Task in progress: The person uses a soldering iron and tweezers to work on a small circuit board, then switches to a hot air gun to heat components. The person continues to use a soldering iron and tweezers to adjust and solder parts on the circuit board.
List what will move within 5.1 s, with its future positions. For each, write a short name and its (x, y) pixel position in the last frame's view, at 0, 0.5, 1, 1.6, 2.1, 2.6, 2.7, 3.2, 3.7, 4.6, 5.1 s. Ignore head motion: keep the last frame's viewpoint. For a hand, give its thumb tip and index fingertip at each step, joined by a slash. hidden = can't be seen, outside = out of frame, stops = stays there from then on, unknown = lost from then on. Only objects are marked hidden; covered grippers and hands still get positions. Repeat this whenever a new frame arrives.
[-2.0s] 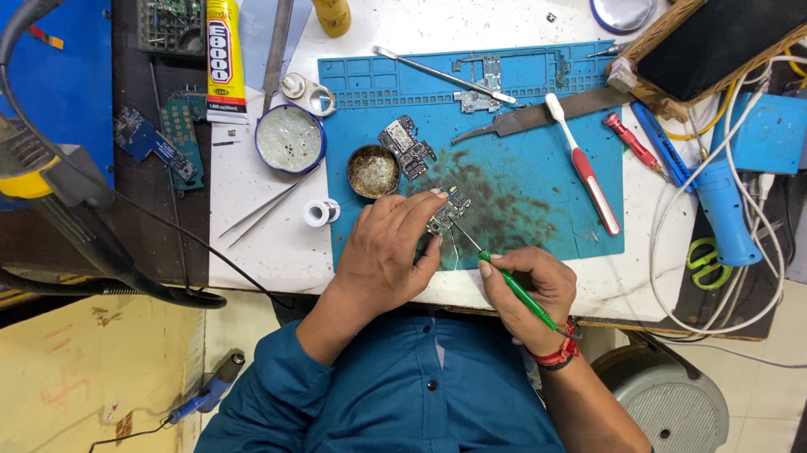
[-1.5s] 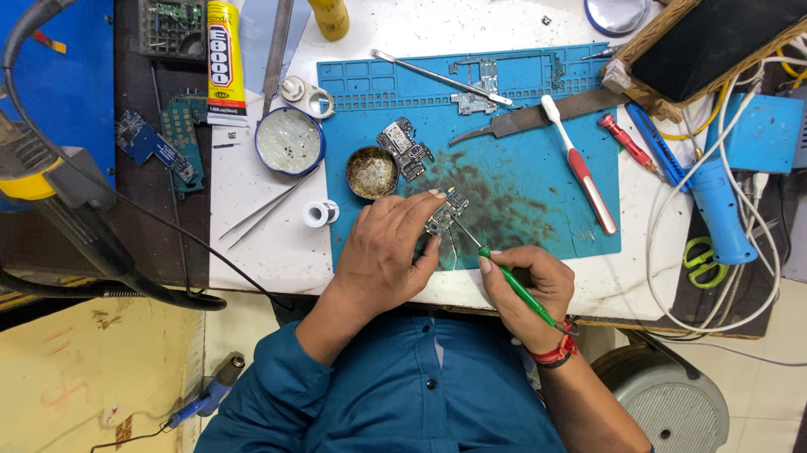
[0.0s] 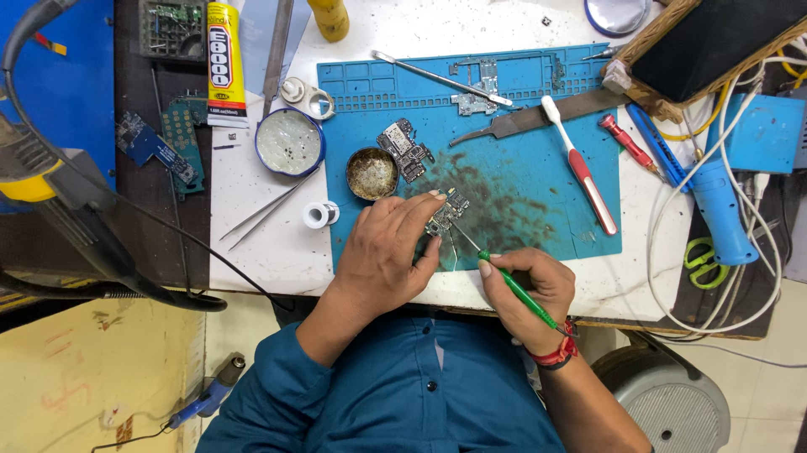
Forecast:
green-handled soldering iron: (513, 287) (513, 285) (515, 285) (514, 286) (515, 285) (529, 284) (530, 286) (520, 285) stops
left hand: (436, 243)/(440, 195) (436, 243)/(440, 195) (436, 243)/(440, 195) (436, 243)/(440, 195) (435, 243)/(439, 196) (420, 239)/(441, 197) (424, 237)/(431, 194) (425, 226)/(430, 207) (429, 232)/(427, 221) stops
right hand: (487, 264)/(495, 259) (488, 264)/(495, 258) (489, 263)/(496, 260) (489, 265)/(495, 260) (489, 263)/(494, 258) (507, 264)/(517, 258) (507, 265)/(517, 258) (494, 265)/(503, 262) (487, 263)/(494, 261) stops

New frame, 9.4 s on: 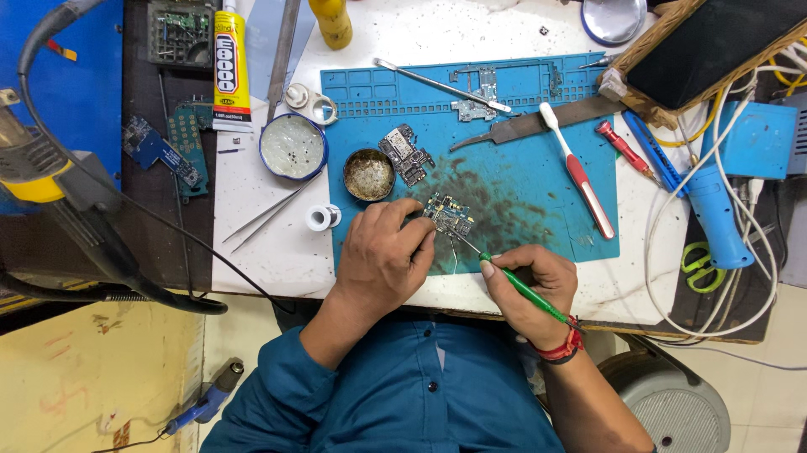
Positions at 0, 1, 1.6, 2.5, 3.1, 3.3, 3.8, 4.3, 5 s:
left hand: (430, 238)/(428, 225) (448, 258)/(435, 186) (449, 256)/(441, 187) (449, 254)/(444, 190) (448, 254)/(447, 190) (449, 254)/(446, 191) (448, 255)/(447, 195) stops
right hand: (489, 266)/(495, 264) (505, 269)/(513, 267) (487, 267)/(494, 266) stops

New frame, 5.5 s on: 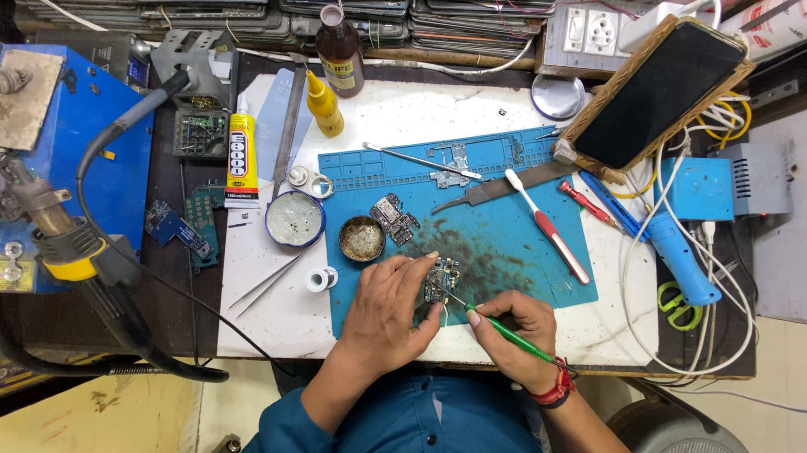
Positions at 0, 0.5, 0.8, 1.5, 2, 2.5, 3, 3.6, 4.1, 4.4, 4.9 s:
green-handled soldering iron: (501, 328) (504, 327) (501, 323) (507, 322) (495, 318) (496, 318) (495, 319) (519, 328) outside outside outside
small circuit board with white wire: (440, 281) (440, 279) (440, 278) (435, 276) (433, 280) (433, 279) (433, 280) (435, 283) (451, 285) (456, 285) (446, 282)
right hand: (474, 315)/(481, 314) (474, 315)/(481, 314) (474, 315)/(481, 314) (492, 311)/(500, 311) (476, 310)/(482, 308) (476, 311)/(483, 309) (476, 311)/(481, 309) (498, 308)/(505, 305) (786, 286)/outside outside outside

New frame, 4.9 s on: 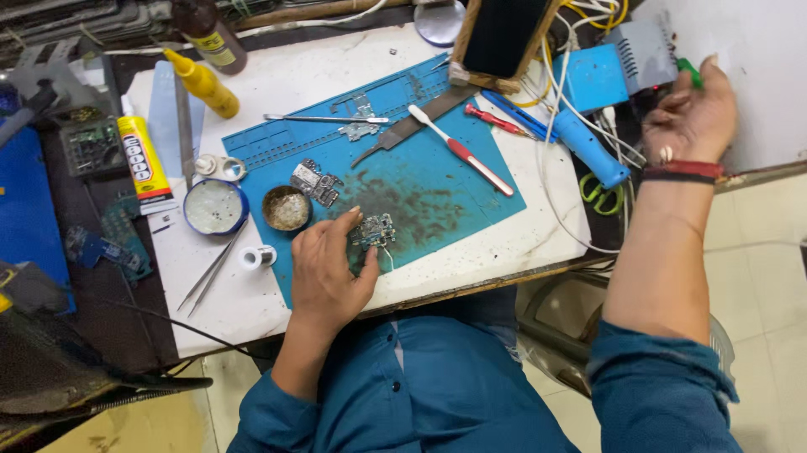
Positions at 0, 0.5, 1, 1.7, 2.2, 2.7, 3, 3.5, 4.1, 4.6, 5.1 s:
black and yellow hot air gun: (6, 306) (6, 306) (6, 306) outside outside (93, 265) outside outside (349, 208) (305, 256) (293, 262)
metal tweezers: (208, 273) (208, 273) (208, 273) hidden hidden (282, 241) (214, 434) (337, 357) (356, 290) (430, 324) (412, 233)
left hand: (372, 252)/(355, 211) (353, 278)/(335, 248) (11, 363)/outside outside outside (168, 345)/(120, 335) outside (127, 446)/(55, 439) (346, 380)/(337, 390) (264, 346)/(263, 289) (257, 242)/(259, 260)
right hand: (722, 51)/(700, 66) (401, 215)/(402, 195) (341, 291)/(337, 274) (190, 285)/(198, 278) (172, 279)/(158, 273) (343, 247)/(297, 249) (285, 439)/(225, 452) (315, 354)/(299, 326) (317, 261)/(305, 242) (368, 280)/(362, 267) (386, 237)/(382, 205)

